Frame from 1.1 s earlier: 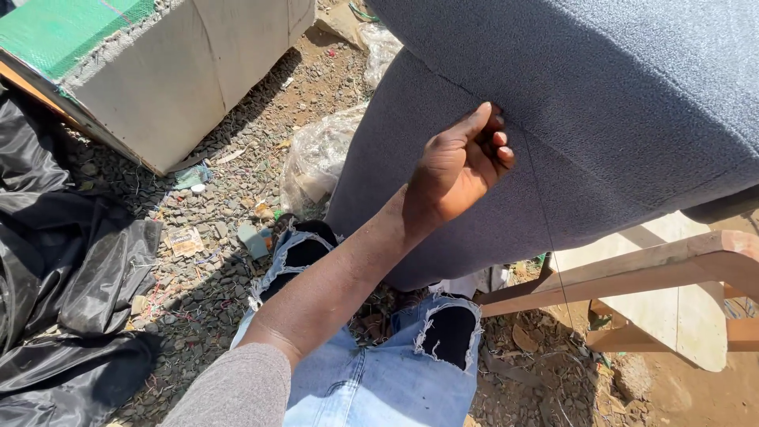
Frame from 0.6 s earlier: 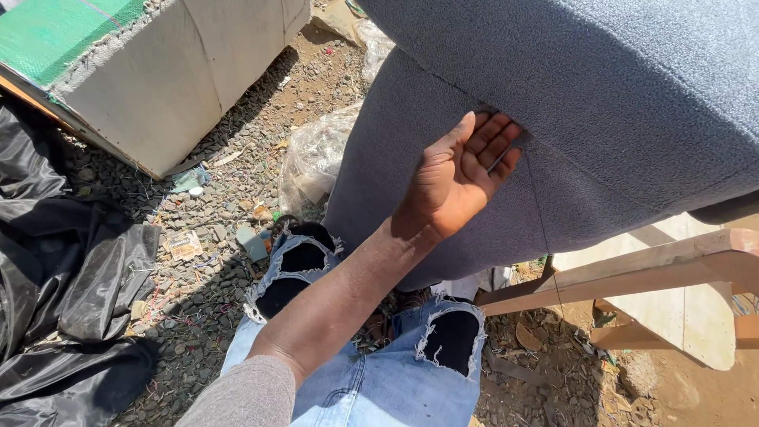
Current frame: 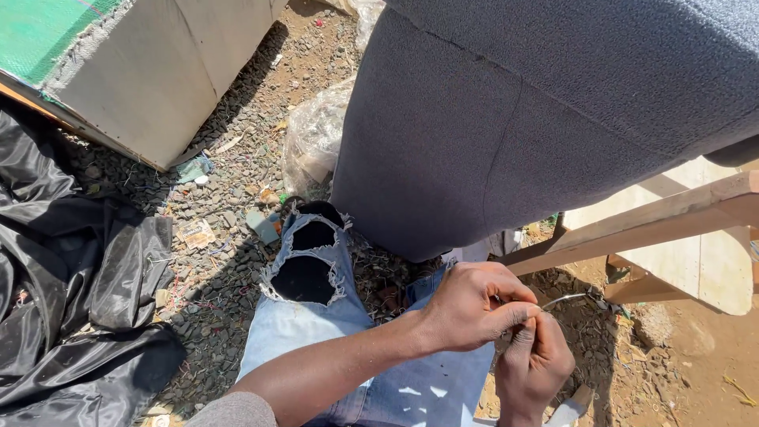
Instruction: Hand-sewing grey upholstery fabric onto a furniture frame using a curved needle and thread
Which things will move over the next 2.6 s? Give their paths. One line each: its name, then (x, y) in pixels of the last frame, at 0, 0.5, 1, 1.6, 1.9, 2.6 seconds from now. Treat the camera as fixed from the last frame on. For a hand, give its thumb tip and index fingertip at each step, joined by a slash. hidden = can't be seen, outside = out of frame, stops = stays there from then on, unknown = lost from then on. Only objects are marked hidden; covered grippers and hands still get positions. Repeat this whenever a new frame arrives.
curved needle with dark thread: (562, 299) (458, 158) (500, 79) (486, 73) (494, 72) (486, 71)
left hand: (533, 306)/(534, 310) (455, 174)/(454, 177) (477, 89)/(478, 96) (464, 82)/(464, 92) (475, 70)/(475, 84) (465, 70)/(471, 83)
right hand: (531, 315)/(514, 321) (504, 290)/(543, 269) (445, 299)/(469, 286) (442, 297)/(463, 287) stops

